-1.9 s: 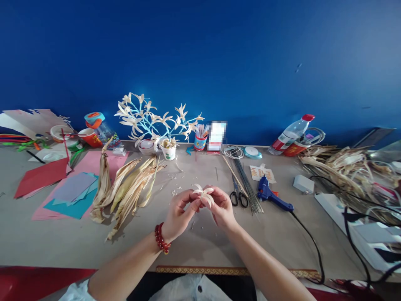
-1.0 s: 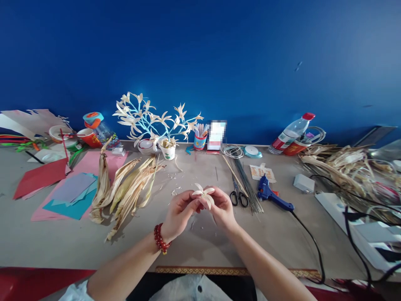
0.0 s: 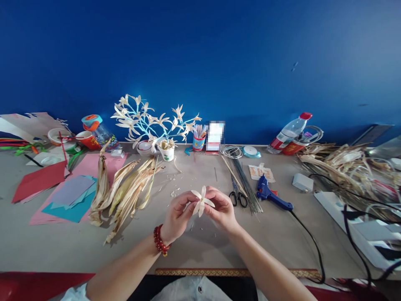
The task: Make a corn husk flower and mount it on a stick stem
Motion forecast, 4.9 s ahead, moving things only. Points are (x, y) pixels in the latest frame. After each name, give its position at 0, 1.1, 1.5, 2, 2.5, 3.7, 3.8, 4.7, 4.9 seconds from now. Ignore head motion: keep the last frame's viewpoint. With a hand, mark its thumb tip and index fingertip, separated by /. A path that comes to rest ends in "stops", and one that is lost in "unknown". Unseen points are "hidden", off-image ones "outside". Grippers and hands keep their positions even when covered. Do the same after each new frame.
small corn husk flower on a stem: (202, 200) (202, 199) (203, 201) (205, 202) (205, 204) (206, 207) (205, 207) (202, 184) (205, 183)
left hand: (197, 204)/(199, 205) (195, 201)/(197, 203) (196, 201)/(199, 203) (195, 203)/(199, 204) (194, 205)/(198, 207) (196, 207)/(200, 209) (196, 207)/(200, 208) (200, 198)/(200, 201) (202, 198)/(202, 203)
right hand: (202, 206)/(202, 204) (210, 203)/(214, 195) (210, 205)/(204, 205) (210, 205)/(206, 205) (205, 205)/(213, 194) (203, 213)/(202, 207) (200, 214)/(199, 203) (202, 195)/(202, 198) (204, 193)/(205, 198)

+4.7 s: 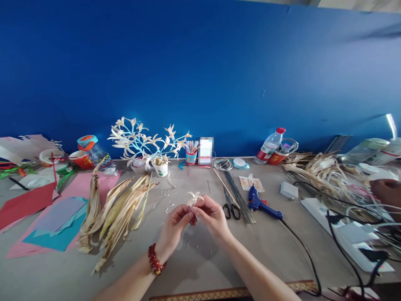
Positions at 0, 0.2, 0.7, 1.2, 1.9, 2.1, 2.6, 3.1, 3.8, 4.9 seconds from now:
small corn husk flower on a stem: (195, 198) (197, 196) (192, 196) (187, 191) (141, 176) (134, 180) (146, 192) (186, 190) (194, 190) (191, 193)
light blue ribbon spool: (240, 163) (240, 163) (240, 163) (239, 162) (175, 237) (166, 262) (168, 266) stops
blue hot glue gun: (260, 205) (260, 205) (260, 205) (260, 205) (260, 205) (260, 205) (260, 205) (260, 205) (258, 200) (222, 227)
left hand: (193, 212)/(194, 216) (195, 212)/(196, 218) (191, 211)/(192, 214) (188, 207)/(189, 211) (152, 196)/(153, 196) (142, 201)/(144, 199) (151, 217)/(154, 217) (191, 211)/(190, 214) (191, 210)/(192, 214) (189, 213)/(188, 220)
right hand: (195, 209)/(195, 212) (197, 207)/(198, 212) (196, 206)/(195, 199) (237, 160)/(239, 156) (181, 254)/(173, 227) (173, 292)/(167, 250) (166, 208)/(170, 208) (190, 234)/(196, 236) (261, 207)/(257, 198) (214, 231)/(213, 230)

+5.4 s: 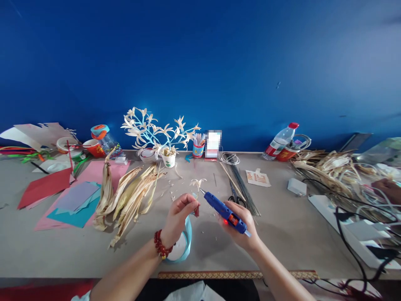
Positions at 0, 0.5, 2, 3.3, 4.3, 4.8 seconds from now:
blue hot glue gun: (227, 214) (228, 214) (269, 200) stops
right hand: (219, 216)/(226, 221) (220, 217)/(228, 223) (274, 204)/(271, 194) (201, 193)/(203, 194) (205, 192)/(211, 193) (206, 194)/(211, 194)

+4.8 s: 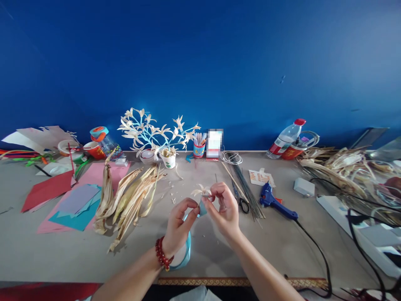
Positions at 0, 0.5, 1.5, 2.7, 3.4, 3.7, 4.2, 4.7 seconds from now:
small corn husk flower on a stem: (202, 192) (202, 195) (199, 190) (192, 198) stops
left hand: (197, 208)/(199, 211) (196, 209)/(198, 211) (195, 207)/(197, 211) (192, 202)/(191, 204) (194, 204)/(191, 201) (192, 203)/(191, 203) stops
right hand: (206, 197)/(211, 198) (206, 198)/(212, 199) (202, 201)/(206, 195) (193, 208)/(197, 210) (199, 204)/(200, 204) stops

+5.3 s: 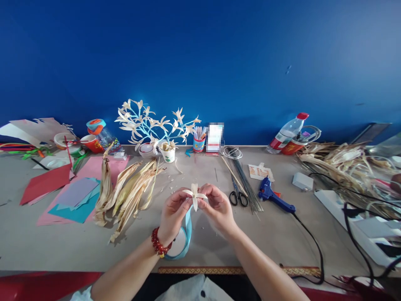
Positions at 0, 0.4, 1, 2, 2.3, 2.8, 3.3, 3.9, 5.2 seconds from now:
right hand: (197, 199)/(202, 200) (198, 200)/(202, 201) (196, 198)/(197, 201) (197, 198)/(198, 202) (196, 200)/(196, 202) (197, 199)/(198, 204) (197, 204)/(200, 208) stops

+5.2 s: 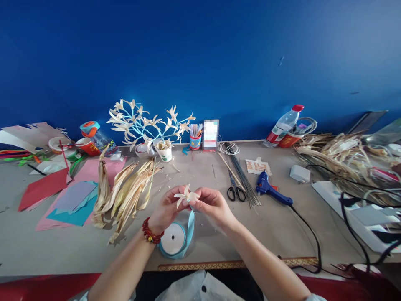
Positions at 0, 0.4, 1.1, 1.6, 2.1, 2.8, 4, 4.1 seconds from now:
left hand: (188, 200)/(186, 199) (189, 199)/(187, 197) (189, 198)/(186, 196) (190, 197)/(186, 199) (187, 192)/(185, 193) stops

